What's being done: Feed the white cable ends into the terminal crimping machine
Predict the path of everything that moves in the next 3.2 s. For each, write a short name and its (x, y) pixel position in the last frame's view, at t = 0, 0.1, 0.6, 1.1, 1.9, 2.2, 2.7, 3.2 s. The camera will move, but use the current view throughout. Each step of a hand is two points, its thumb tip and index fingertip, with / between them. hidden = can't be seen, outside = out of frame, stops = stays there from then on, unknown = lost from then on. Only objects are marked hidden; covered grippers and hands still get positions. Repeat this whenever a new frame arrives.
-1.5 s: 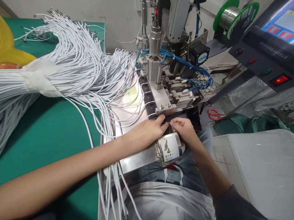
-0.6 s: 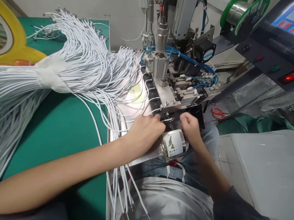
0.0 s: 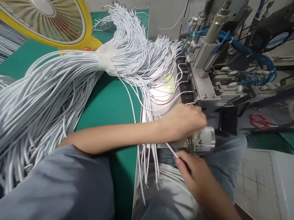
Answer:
white cable: (174, 152) (197, 159) (254, 132) (241, 129) (226, 121) (218, 115) (210, 113) (208, 113)
left hand: (195, 120)/(194, 123) (216, 145)/(208, 140) (220, 132)/(224, 135) (218, 130)/(216, 137) (209, 121)/(207, 126) (204, 120)/(201, 124) (190, 116)/(199, 115) (190, 116)/(198, 114)
right hand: (177, 158)/(175, 165) (195, 157)/(193, 162) (238, 134)/(231, 132) (224, 128)/(218, 128) (219, 121)/(214, 130) (216, 117)/(208, 121) (207, 113)/(205, 117) (206, 112)/(204, 116)

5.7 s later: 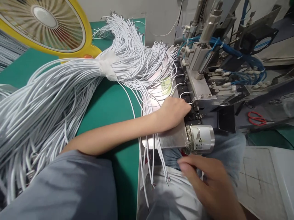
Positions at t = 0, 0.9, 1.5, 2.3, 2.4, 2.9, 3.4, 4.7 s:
white cable: hidden (220, 125) (214, 119) (210, 117) (210, 118) (201, 113) (201, 113) (192, 112)
left hand: (180, 107)/(180, 111) (219, 125)/(221, 121) (205, 117)/(210, 121) (209, 117)/(206, 121) (210, 118)/(209, 123) (195, 115)/(193, 118) (189, 115)/(195, 115) (181, 109)/(181, 115)
right hand: (181, 166)/(179, 178) (224, 128)/(227, 126) (218, 119)/(211, 121) (216, 116)/(212, 125) (217, 113)/(210, 120) (207, 112)/(204, 116) (203, 111)/(202, 114) (186, 153)/(183, 152)

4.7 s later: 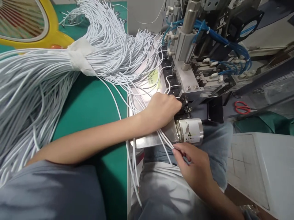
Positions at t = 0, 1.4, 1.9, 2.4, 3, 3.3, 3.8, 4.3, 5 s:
white cable: (172, 146) (205, 116) (201, 112) (198, 110) (198, 108) (197, 108) (196, 108) (190, 107) (190, 107)
left hand: (169, 105)/(169, 111) (200, 118)/(205, 121) (199, 114)/(198, 118) (193, 112)/(191, 114) (195, 112)/(193, 118) (192, 112)/(192, 117) (192, 111)/(192, 115) (184, 109)/(189, 107) (179, 111)/(186, 110)
right hand: (176, 150)/(173, 149) (210, 117)/(206, 119) (207, 111)/(199, 117) (202, 111)/(201, 122) (203, 108)/(202, 101) (203, 108)/(200, 107) (203, 105)/(200, 110) (192, 106)/(192, 110) (193, 104)/(190, 106)

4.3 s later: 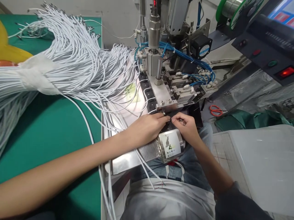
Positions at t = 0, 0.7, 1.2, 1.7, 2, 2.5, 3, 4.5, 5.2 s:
white cable: (170, 120) (170, 120) (168, 119) (163, 121) (155, 113) hidden hidden hidden hidden
white cable: (158, 177) (158, 177) (158, 177) (158, 177) (154, 167) (188, 137) (185, 132) (181, 131) (177, 133)
left hand: (163, 124)/(169, 120) (159, 126)/(166, 123) (160, 127)/(167, 124) (149, 126)/(149, 132) (147, 121)/(150, 125) (178, 136)/(186, 132) (176, 134)/(181, 135) (176, 131)/(180, 135) (173, 132)/(171, 137)
right hand: (172, 119)/(172, 123) (172, 117)/(170, 118) (169, 117)/(174, 123) (186, 121)/(184, 129) (163, 172)/(160, 171) (195, 137)/(189, 134) (186, 135)/(184, 131) (183, 130)/(179, 131) (180, 129)/(175, 135)

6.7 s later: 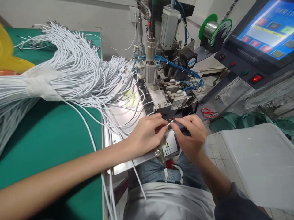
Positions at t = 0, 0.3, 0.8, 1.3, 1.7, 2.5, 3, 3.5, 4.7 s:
white cable: (170, 123) (170, 121) (167, 121) (166, 122) (166, 121) (165, 121) (160, 123) (161, 124) (149, 113)
white cable: (143, 192) (143, 192) (143, 192) (143, 192) (143, 192) (143, 192) (143, 192) (143, 192) (174, 126)
left hand: (166, 126)/(168, 129) (166, 124)/(168, 128) (163, 127)/(163, 130) (159, 125)/(164, 125) (157, 126)/(164, 124) (156, 127)/(161, 125) (148, 130)/(149, 135) (148, 131)/(149, 136) (167, 127)/(170, 131)
right hand: (174, 123)/(173, 121) (174, 119)/(174, 122) (171, 121)/(171, 124) (168, 120)/(168, 124) (167, 121)/(167, 123) (165, 118)/(169, 124) (169, 117)/(170, 122) unknown

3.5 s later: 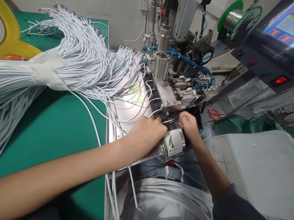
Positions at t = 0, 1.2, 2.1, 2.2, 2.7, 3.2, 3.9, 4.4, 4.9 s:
white cable: (167, 122) (156, 110) stops
white cable: (136, 202) (185, 126) (181, 126) (181, 125) (177, 126) (173, 119) stops
left hand: (153, 128)/(154, 133) (175, 126)/(178, 131) (173, 126)/(180, 130) (173, 125)/(179, 130) (169, 126)/(172, 130) (163, 122)/(165, 122) (161, 125)/(167, 122) (162, 125)/(169, 122) (163, 124)/(169, 120)

